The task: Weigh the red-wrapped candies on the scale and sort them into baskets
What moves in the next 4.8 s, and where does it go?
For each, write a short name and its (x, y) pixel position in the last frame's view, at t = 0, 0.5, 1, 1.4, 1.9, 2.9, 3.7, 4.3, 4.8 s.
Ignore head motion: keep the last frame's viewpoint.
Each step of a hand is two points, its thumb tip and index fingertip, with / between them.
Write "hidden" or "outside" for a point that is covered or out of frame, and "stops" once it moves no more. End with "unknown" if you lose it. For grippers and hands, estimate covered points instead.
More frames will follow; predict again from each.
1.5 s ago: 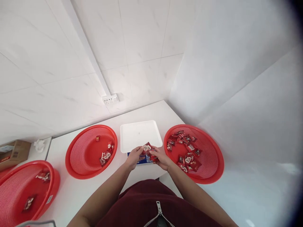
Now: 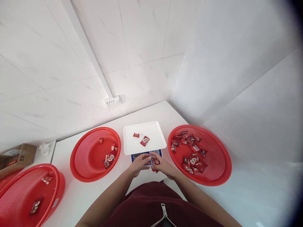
red-wrapped candy: hidden (151, 156) (137, 142) stops
small red-wrapped candy: hidden hidden hidden (153, 165) (155, 159) (156, 133) stops
handful of red-wrapped candies: hidden hidden hidden hidden hidden (195, 153) (154, 159) (151, 137) (151, 137)
left hand: (151, 157)/(151, 156) (150, 154)/(148, 152) (142, 150)/(142, 151) (155, 162)/(152, 161) (153, 157)/(151, 153) (147, 155)/(147, 155) (147, 152)/(148, 151) (148, 166)/(148, 169) (154, 167)/(150, 168)
right hand: (152, 168)/(149, 154) (153, 167)/(150, 150) (154, 167)/(153, 155) (153, 169)/(150, 155) (158, 167)/(156, 154) (194, 153)/(192, 150) (154, 160)/(155, 155) (150, 161)/(148, 158) (154, 167)/(155, 168)

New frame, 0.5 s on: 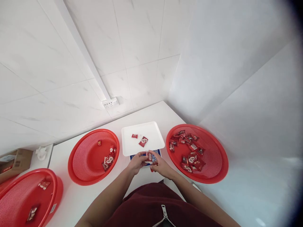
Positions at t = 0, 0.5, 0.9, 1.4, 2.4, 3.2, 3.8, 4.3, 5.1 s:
red-wrapped candy: (150, 156) (136, 143) stops
small red-wrapped candy: hidden hidden (153, 166) (154, 159) (154, 133) stops
handful of red-wrapped candies: hidden hidden hidden hidden (193, 152) (153, 159) (149, 137) stops
left hand: (148, 155)/(146, 152) (141, 150)/(140, 151) (153, 162)/(151, 161) (152, 157)/(150, 153) (146, 155)/(146, 155) (145, 152)/(146, 152) (147, 166)/(147, 170) (152, 167)/(149, 168) (151, 161)/(151, 161)
right hand: (151, 168)/(148, 151) (153, 167)/(151, 155) (152, 169)/(148, 156) (157, 167)/(155, 154) (191, 152)/(189, 149) (153, 160)/(153, 155) (149, 161)/(147, 158) (153, 167)/(154, 168) (153, 164)/(155, 169)

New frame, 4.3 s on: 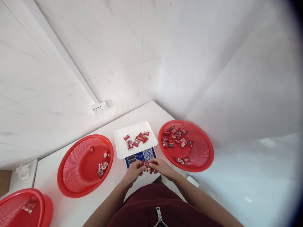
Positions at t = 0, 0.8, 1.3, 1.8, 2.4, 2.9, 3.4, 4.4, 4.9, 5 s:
red plastic basket: (86, 165) (86, 165) (86, 165) (86, 165) (86, 165) (86, 165) (86, 165) (86, 165) (80, 186) (79, 190)
red plastic basket: (21, 211) (21, 211) (21, 211) (21, 211) (21, 211) (21, 211) (21, 211) (21, 211) (34, 189) (36, 185)
left hand: (147, 166)/(144, 168) (145, 160)/(145, 160) (141, 153)/(140, 152) (138, 167)/(136, 166) (143, 165)/(141, 164) (144, 162)/(141, 163) (147, 163)/(144, 163) (68, 183)/(50, 186) unknown
right hand: (148, 165)/(149, 167) (148, 163)/(150, 167) (153, 164)/(153, 164) (175, 156)/(175, 150) (174, 150)/(170, 148) (180, 133)/(182, 129) (179, 143)/(177, 140) (172, 150)/(170, 146) (169, 154)/(167, 151) (169, 155)/(167, 151)

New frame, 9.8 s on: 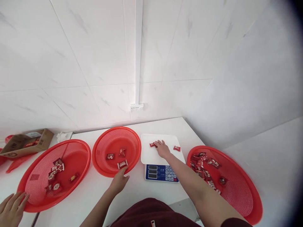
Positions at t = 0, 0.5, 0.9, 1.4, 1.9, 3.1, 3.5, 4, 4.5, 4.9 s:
red plastic basket: (224, 185) (224, 185) (224, 185) (224, 185) (224, 185) (219, 177) (218, 179) (220, 182) stops
handful of red-wrapped candies: hidden hidden hidden hidden hidden hidden hidden (204, 171) (223, 185) (194, 184)
left hand: (128, 176)/(127, 167) (127, 176)/(127, 167) (127, 176)/(128, 167) (123, 172)/(124, 167) (116, 178)/(118, 172) (125, 167)/(123, 160) (136, 164)/(130, 156) (148, 175)/(142, 166) (173, 176)/(167, 169) (193, 172)/(198, 178)
right hand: (158, 149)/(154, 143) (144, 142)/(143, 141) (153, 150)/(149, 148) (154, 147)/(153, 140) (174, 154)/(170, 150) (196, 191)/(194, 183) (203, 178)/(205, 170) (198, 175)/(197, 167) (224, 174)/(219, 172) (198, 170)/(193, 166)

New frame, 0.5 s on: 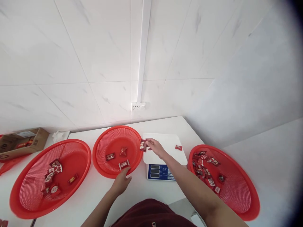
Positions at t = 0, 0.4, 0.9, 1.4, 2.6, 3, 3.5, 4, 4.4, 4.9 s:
red plastic basket: (224, 182) (224, 182) (224, 182) (224, 182) (221, 175) (220, 177) (222, 180) stops
handful of red-wrapped candies: hidden hidden hidden hidden hidden hidden (204, 169) (222, 182) (196, 183) (171, 178)
left hand: (130, 177)/(130, 168) (130, 177)/(131, 167) (126, 173)/(127, 168) (120, 179)/(120, 173) (128, 168)/(125, 160) (140, 165)/(133, 156) (152, 175)/(146, 166) (178, 177)/(172, 169) (198, 172)/(203, 178) (173, 170)/(173, 174)
right hand: (148, 142)/(146, 140) (156, 150)/(151, 147) (157, 147)/(156, 140) (177, 153)/(173, 149) (199, 190)/(197, 182) (206, 177)/(207, 169) (200, 173)/(199, 166) (226, 172)/(221, 170) (204, 170)/(198, 166) (178, 160)/(173, 158)

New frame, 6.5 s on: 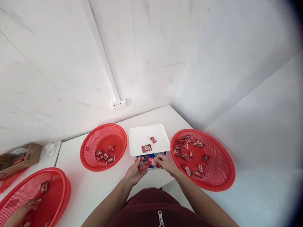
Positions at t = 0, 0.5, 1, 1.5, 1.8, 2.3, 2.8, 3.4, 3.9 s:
handful of red-wrapped candies: (148, 163) (151, 143) stops
left hand: (140, 158)/(143, 159) (152, 177)/(152, 173) (144, 170)/(143, 170) (142, 174)/(142, 173) (146, 171)/(144, 171) (144, 170)/(142, 170) (146, 170)/(144, 171) (145, 172)/(144, 172) (144, 173)/(143, 172)
right hand: (154, 158)/(156, 161) (147, 168)/(146, 168) (154, 148)/(153, 149) (187, 169)/(187, 163) (184, 168)/(184, 163) unknown

